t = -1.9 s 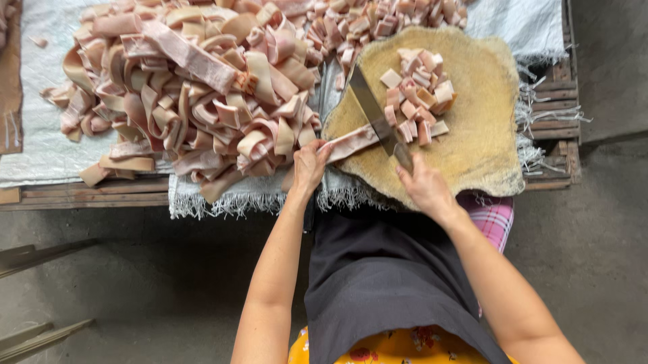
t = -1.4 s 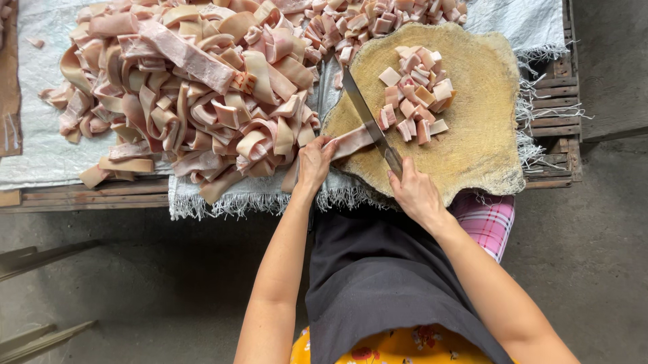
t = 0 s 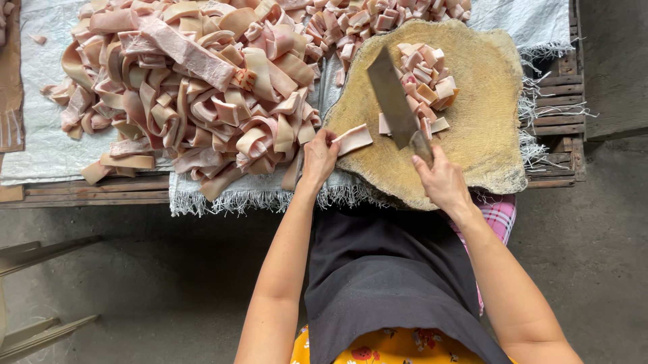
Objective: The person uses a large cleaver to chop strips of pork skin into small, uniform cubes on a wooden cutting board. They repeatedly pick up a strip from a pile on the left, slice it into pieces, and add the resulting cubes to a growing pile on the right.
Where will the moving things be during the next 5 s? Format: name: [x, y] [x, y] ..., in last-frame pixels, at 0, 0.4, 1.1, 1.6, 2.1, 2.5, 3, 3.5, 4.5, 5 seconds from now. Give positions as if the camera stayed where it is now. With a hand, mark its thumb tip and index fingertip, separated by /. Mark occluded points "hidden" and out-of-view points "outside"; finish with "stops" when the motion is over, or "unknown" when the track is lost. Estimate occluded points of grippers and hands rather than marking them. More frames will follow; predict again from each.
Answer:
large cleaver with wooden handle: [396, 103] [388, 86] [367, 117] [364, 94] [395, 97] [397, 123] [419, 115] [422, 114] [381, 105] [371, 111]
pork skin strip: [350, 141] [364, 133] [364, 138] [363, 138] [363, 138] hidden hidden hidden hidden hidden
pork skin strip: hidden hidden hidden hidden [253, 140] [252, 141] [238, 97] [279, 118] [360, 132] [358, 136]
left hand: [337, 140]/[333, 136] [351, 135]/[346, 133] [351, 137]/[348, 134] [344, 135]/[340, 129] [305, 129]/[303, 120] [294, 137]/[280, 136] [243, 100]/[246, 102] [275, 72]/[274, 71] [335, 137]/[332, 134] [340, 136]/[336, 133]
right hand: [413, 158]/[423, 153] [403, 159]/[415, 144] [386, 170]/[402, 160] [389, 165]/[402, 151] [413, 169]/[422, 163] [422, 179]/[434, 175] [436, 170]/[452, 168] [437, 170]/[454, 168] [402, 158]/[416, 152] [392, 164]/[409, 144]

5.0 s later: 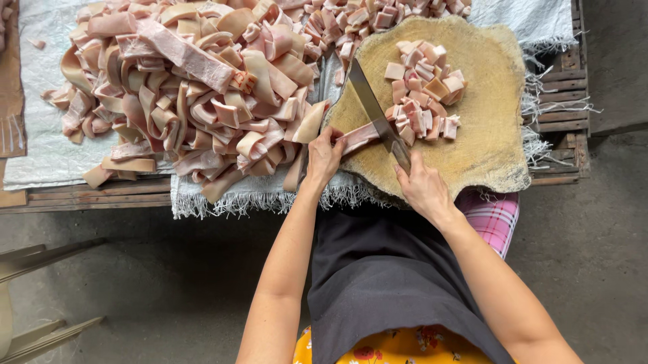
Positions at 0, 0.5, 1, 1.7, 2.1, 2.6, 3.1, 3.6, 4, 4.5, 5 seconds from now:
large cleaver with wooden handle: [374, 111] [375, 107] [381, 89] [368, 116] [384, 109] [420, 113] [423, 114] [427, 67] [397, 101] [385, 103] [380, 107]
pork skin strip: [310, 122] [310, 122] [310, 122] [310, 122] [310, 122] [305, 105] [340, 102] [358, 134] [352, 138] [351, 137] [356, 135]
small heap of pork skin cubes: [424, 90] [424, 90] [424, 90] [424, 90] [424, 90] [437, 85] [434, 91] stops
left hand: [343, 136]/[339, 133] [352, 136]/[348, 133] [358, 136]/[355, 134] [359, 135]/[357, 130] [294, 151]/[301, 117] [295, 99]/[296, 111] [315, 108]/[321, 105] [325, 147]/[319, 143] [324, 148]/[318, 144] [327, 147]/[323, 143] [333, 143]/[328, 139]
right hand: [395, 164]/[412, 144] [395, 165]/[409, 152] [399, 165]/[411, 158] [394, 170]/[406, 164] [407, 179]/[415, 179] [436, 169]/[451, 169] [441, 173]/[454, 171] [437, 149]/[452, 137] [418, 158]/[429, 157] [406, 159]/[418, 154] [399, 161]/[414, 157]

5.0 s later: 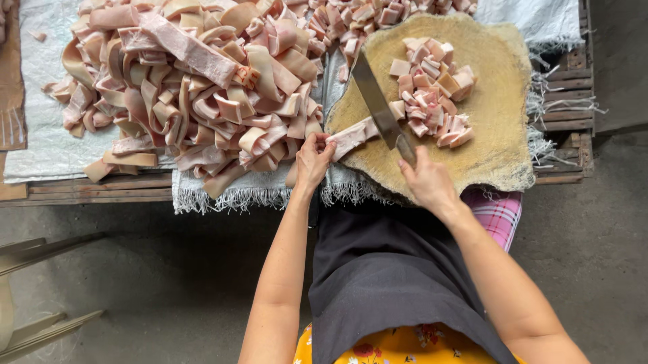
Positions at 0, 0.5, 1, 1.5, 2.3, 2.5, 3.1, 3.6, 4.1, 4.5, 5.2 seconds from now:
large cleaver with wooden handle: [380, 106] [369, 111] [431, 62] [399, 103] [409, 110] [400, 94] [379, 104] [382, 100] [422, 112] stops
pork skin strip: [356, 134] [356, 135] [369, 131] [369, 133] [367, 134] [377, 125] [374, 126] [371, 130] hidden hidden hidden
pork skin strip: hidden hidden hidden hidden hidden hidden hidden [260, 77] [257, 79] [274, 68] [351, 133]
left hand: [333, 142]/[328, 139] [339, 141]/[334, 137] [357, 133]/[352, 129] [359, 132]/[356, 129] [350, 136]/[369, 117] [371, 136]/[368, 119] [373, 130]/[366, 115] [270, 119]/[261, 100] [274, 104]/[270, 93] [257, 69]/[258, 57] [326, 151]/[317, 143]
right hand: [400, 161]/[414, 157] [389, 165]/[407, 158] [439, 143]/[451, 139] [421, 165]/[432, 159] [422, 168]/[430, 168] [416, 159]/[428, 153] [407, 161]/[416, 161] [405, 173]/[414, 171] [441, 169]/[456, 166] stops

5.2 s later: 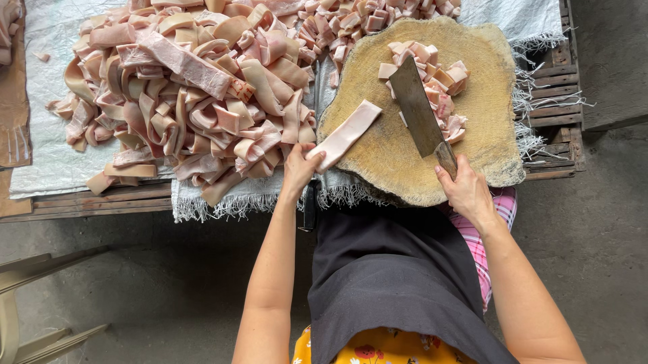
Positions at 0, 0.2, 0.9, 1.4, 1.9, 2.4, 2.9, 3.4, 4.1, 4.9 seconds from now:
large cleaver with wooden handle: [417, 110] [415, 109] [381, 107] [373, 102] [407, 100] [378, 111] [371, 103] [399, 67] [364, 117] [376, 108]
pork skin strip: [346, 135] [357, 147] [355, 139] [354, 140] [356, 138] [354, 137] [359, 134] [361, 137] stops
left hand: [322, 153]/[314, 146] [336, 168]/[331, 161] [321, 146]/[315, 143] [326, 144]/[319, 140] [337, 142]/[330, 137] [334, 140]/[330, 136] [341, 139]/[337, 135] [349, 139]/[344, 133] [348, 137]/[343, 132] [355, 137]/[349, 131]
right hand: [438, 167]/[453, 167] [439, 166]/[452, 168] [401, 160]/[415, 159] [392, 159]/[406, 148] [423, 155]/[434, 155] [397, 166]/[411, 160] [390, 160]/[406, 153] [406, 153]/[417, 147] [386, 171]/[401, 169] [400, 168]/[408, 170]

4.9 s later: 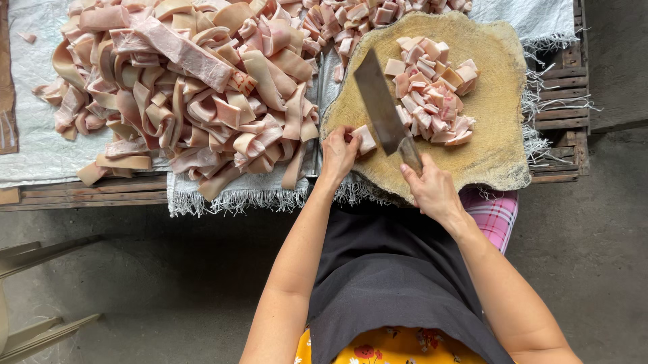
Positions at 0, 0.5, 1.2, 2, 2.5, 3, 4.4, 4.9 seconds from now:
large cleaver with wooden handle: [383, 106] [365, 117] [498, 79] [415, 114] [407, 113] [372, 81] [381, 115] [368, 119]
pork skin strip: [294, 112] [294, 112] [294, 112] [290, 102] [350, 133] [349, 135] [357, 137] [364, 136]
left hand: [359, 134]/[353, 128] [355, 129]/[349, 121] [374, 145]/[375, 119] [289, 113]/[285, 115] [339, 143]/[334, 137] [327, 140]/[321, 137] [347, 138]/[343, 134] [353, 133]/[348, 131]
right hand: [405, 169]/[413, 170] [388, 172]/[403, 165] [484, 144]/[485, 151] [434, 171]/[448, 168] [426, 170]/[437, 168] [392, 152]/[405, 144] [405, 168]/[416, 165] [393, 171]/[407, 164]

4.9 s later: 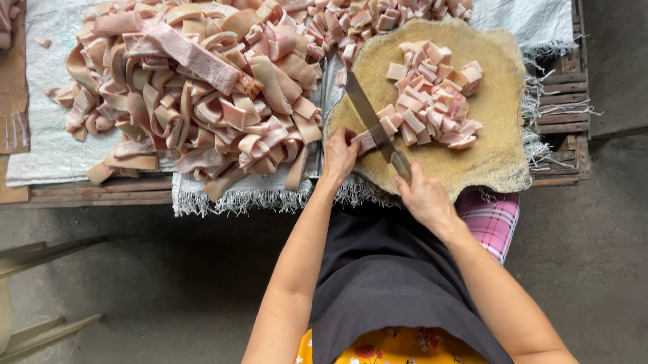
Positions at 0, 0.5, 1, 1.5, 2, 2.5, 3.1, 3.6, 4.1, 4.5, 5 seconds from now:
large cleaver with wooden handle: [373, 122] [368, 123] [401, 96] [404, 123] [418, 116] [409, 107] [387, 105] [379, 111] [379, 112] [393, 74] [417, 65]
pork skin strip: [307, 128] [307, 128] [303, 124] [299, 120] [276, 89] [359, 138] [354, 141] [354, 141] [360, 140] [367, 139] [369, 136]
left hand: [358, 137]/[353, 134] [354, 133]/[349, 127] [318, 134]/[313, 125] [305, 135]/[301, 117] [270, 89]/[265, 75] [335, 145]/[329, 140] [329, 143]/[326, 138] [335, 143]/[331, 139] [345, 141]/[340, 137] [353, 140]/[350, 137] [358, 138]/[353, 133]
right hand: [397, 174]/[410, 166] [393, 173]/[406, 163] [416, 168]/[422, 165] [428, 177]/[441, 176] [438, 173]/[453, 176] [427, 170]/[438, 168] [409, 161]/[421, 161] [402, 163]/[415, 162] [398, 168]/[411, 165] [401, 159]/[413, 154] [418, 155]/[430, 150]

